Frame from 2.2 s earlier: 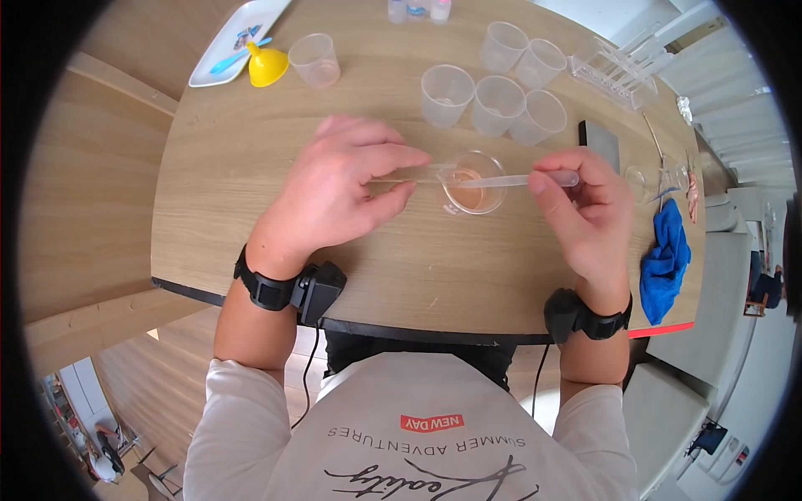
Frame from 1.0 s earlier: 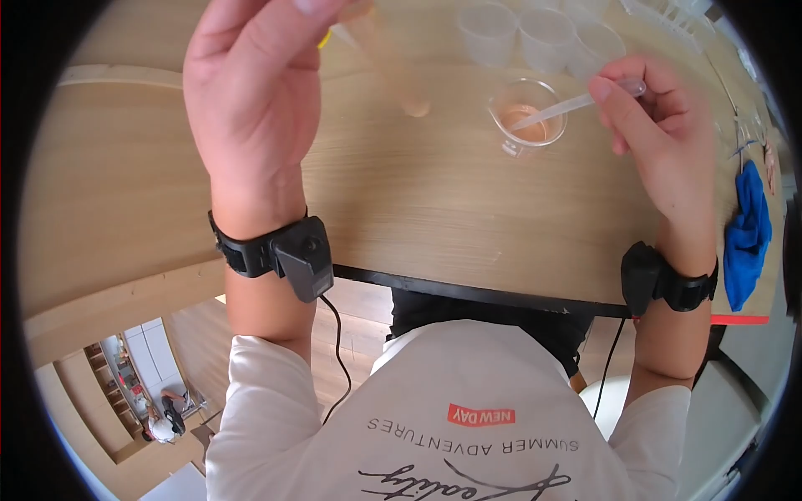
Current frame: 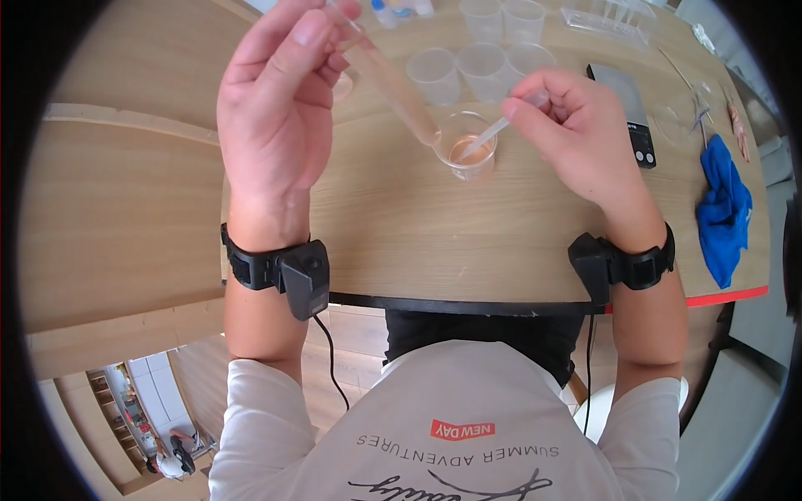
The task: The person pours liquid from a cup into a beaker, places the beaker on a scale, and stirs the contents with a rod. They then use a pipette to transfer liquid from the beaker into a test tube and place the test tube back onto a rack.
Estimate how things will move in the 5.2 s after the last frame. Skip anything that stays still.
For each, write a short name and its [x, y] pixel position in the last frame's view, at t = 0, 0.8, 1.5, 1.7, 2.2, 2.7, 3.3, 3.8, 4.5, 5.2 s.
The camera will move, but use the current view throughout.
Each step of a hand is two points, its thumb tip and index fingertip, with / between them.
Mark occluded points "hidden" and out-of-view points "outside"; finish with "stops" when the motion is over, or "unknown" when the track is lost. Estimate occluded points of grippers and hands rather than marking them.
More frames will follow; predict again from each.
glass test tube: [373, 63] [386, 59] [368, 61] [363, 63] [371, 108] [392, 141] [405, 143] stops
clear plastic pipette: [501, 124] [504, 121] [500, 123] [499, 122] [505, 115] [501, 121] [498, 125] [525, 107] [526, 98] [495, 129]
left hand: [298, 22]/outside [317, 32]/outside [328, 40]/[340, 5] [323, 41]/[336, 5] [387, 116]/[397, 79] [392, 154]/[407, 124] stops
right hand: [506, 108]/[512, 108] [506, 109]/[515, 109] [505, 110]/[514, 111] [507, 108]/[515, 112] [516, 102]/[521, 105] [511, 112]/[519, 111] [510, 114]/[518, 116] [545, 84]/[543, 84] [574, 62]/[569, 62] [515, 115]/[516, 118]

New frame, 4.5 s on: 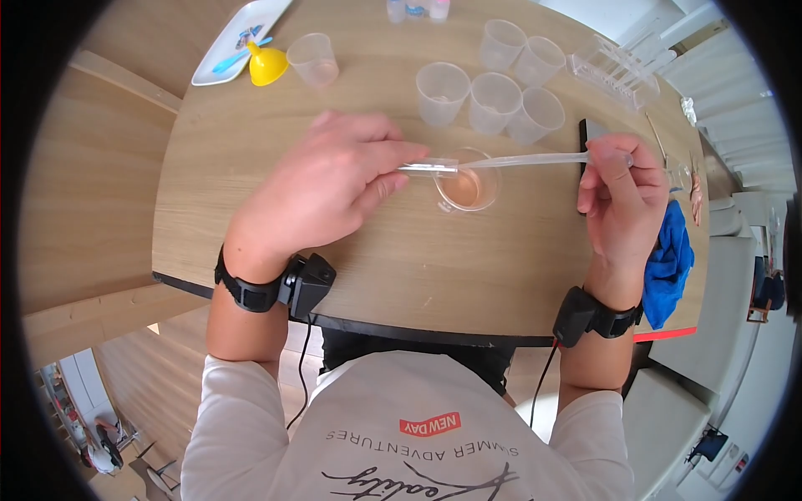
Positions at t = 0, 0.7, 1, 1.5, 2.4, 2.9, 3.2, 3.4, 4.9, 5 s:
glass test tube: [409, 167] [410, 169] [409, 168] [407, 166] [407, 168] [408, 167] [408, 167] [408, 167] [399, 144] [471, 51]
clear plastic pipette: [545, 158] [509, 182] [514, 180] [547, 161] [544, 177] [527, 173] [556, 159] [549, 159] [533, 182] [538, 179]
right hand: [603, 144]/[597, 139] [533, 174]/[534, 177] [535, 170]/[535, 170] [616, 142]/[607, 140] [588, 162]/[588, 162] [565, 154]/[561, 153] [613, 139]/[604, 138] [618, 138]/[606, 137] [559, 167]/[564, 171] [556, 166]/[561, 169]

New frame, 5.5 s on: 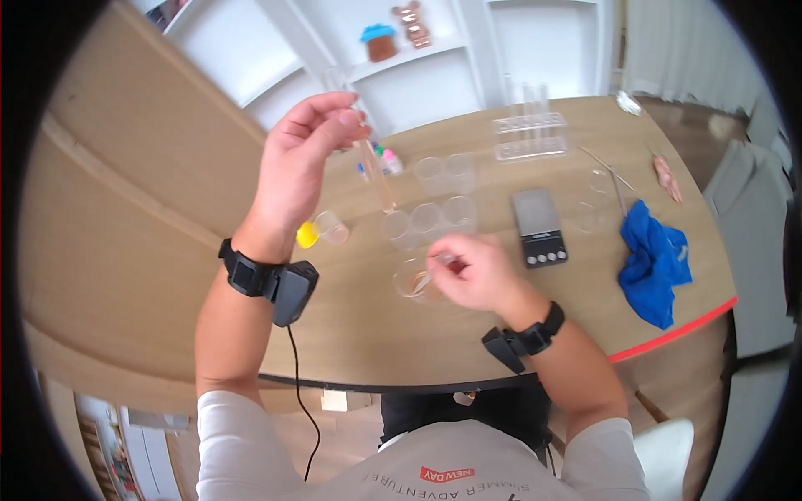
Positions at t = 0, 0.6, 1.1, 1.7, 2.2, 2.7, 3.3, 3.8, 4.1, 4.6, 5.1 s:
glass test tube: [365, 150] [476, 85] [492, 93] [500, 116] [500, 117] [506, 127] stops
clear plastic pipette: [430, 273] [444, 263] [446, 263] [446, 263] [448, 263] [443, 256] [430, 268] stops
left hand: [344, 113]/[354, 100] [476, 65]/[467, 65] [492, 76]/[482, 74] [499, 107]/[490, 107] [502, 111]/[492, 109] [389, 144]/[392, 143] [317, 237]/[336, 237] [321, 245]/[341, 253] [308, 247]/[343, 251] stops
right hand: [432, 259]/[438, 256] [442, 256]/[451, 259] [448, 253]/[458, 258] [450, 251]/[459, 253] [452, 250]/[461, 252] [453, 241]/[450, 231] [449, 247]/[436, 240] [445, 251]/[432, 243] [442, 251]/[429, 247] [431, 264]/[432, 259] [432, 267]/[433, 264]

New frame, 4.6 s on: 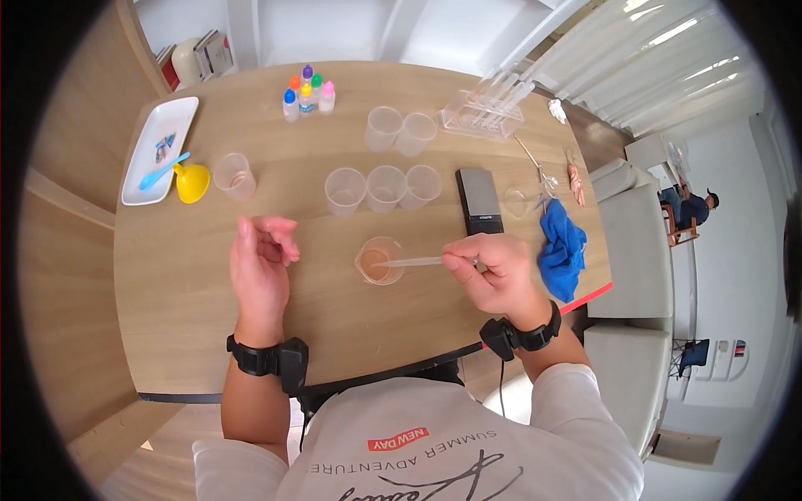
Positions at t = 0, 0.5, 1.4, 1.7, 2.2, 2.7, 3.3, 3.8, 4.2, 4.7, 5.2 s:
clear plastic pipette: [427, 262] [423, 261] [540, 106] [525, 105] [517, 104] [512, 110] stops
small glass beaker: [380, 261] [380, 261] [380, 261] [380, 261] [380, 261] [380, 261] [393, 258] [493, 190] stops
left hand: [236, 220]/[288, 224] [238, 218]/[286, 226] [242, 220]/[284, 227] [240, 221]/[279, 228] [225, 229]/[261, 233] [228, 230]/[263, 232] [225, 227]/[262, 226] [218, 229]/[259, 224] [216, 226]/[258, 218] [111, 441]/[152, 441] [219, 214]/[189, 187]
right hand: [444, 259]/[452, 256] [444, 262]/[451, 261] [566, 95]/[564, 98] [541, 93]/[541, 96] [532, 97]/[533, 100] [548, 120]/[557, 107] [388, 277]/[407, 215] [488, 186]/[522, 161] [493, 223]/[522, 209] [463, 276]/[462, 281] [456, 281]/[460, 268]

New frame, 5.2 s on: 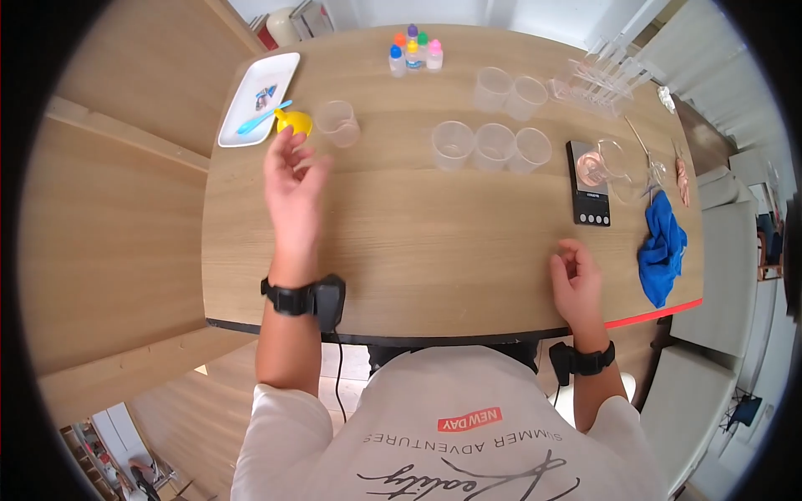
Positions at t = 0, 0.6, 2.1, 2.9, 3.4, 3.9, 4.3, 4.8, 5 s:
translucent plastic cup: [338, 124] [332, 126] [637, 175] [621, 160] [617, 156] stops
left hand: [319, 153]/[289, 128] [352, 126]/[303, 101] [487, 274]/[502, 251] [487, 281]/[499, 261] [484, 279]/[495, 260] stops
right hand: [554, 258]/[561, 244] [557, 260]/[564, 247] [636, 189]/[651, 154] [650, 169]/[629, 136] [645, 161]/[617, 133] stops

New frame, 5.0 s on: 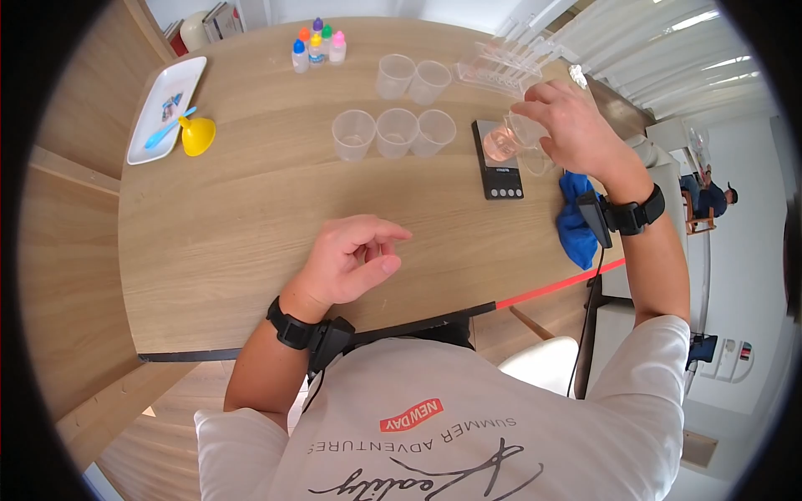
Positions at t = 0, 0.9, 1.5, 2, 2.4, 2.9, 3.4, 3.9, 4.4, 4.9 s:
translucent plastic cup: [526, 123] [528, 125] [532, 125] [534, 123] [523, 85] [365, 50] [345, 75] [360, 77] stops
left hand: [396, 260]/[404, 240] [399, 251]/[402, 234] [399, 251]/[402, 234] [399, 252]/[401, 234] [396, 252]/[401, 232] [397, 253]/[400, 234] [401, 258]/[402, 239] [396, 255]/[405, 237] [394, 238]/[367, 254] [373, 220]/[376, 199]
right hand: [553, 133]/[523, 109] [554, 137]/[523, 106] [552, 140]/[527, 107] [554, 138]/[527, 104] [525, 104]/[525, 60] [363, 58]/[369, 25] [348, 90]/[355, 58] [373, 76]/[393, 37] [502, 150]/[551, 128] [493, 141]/[520, 133]

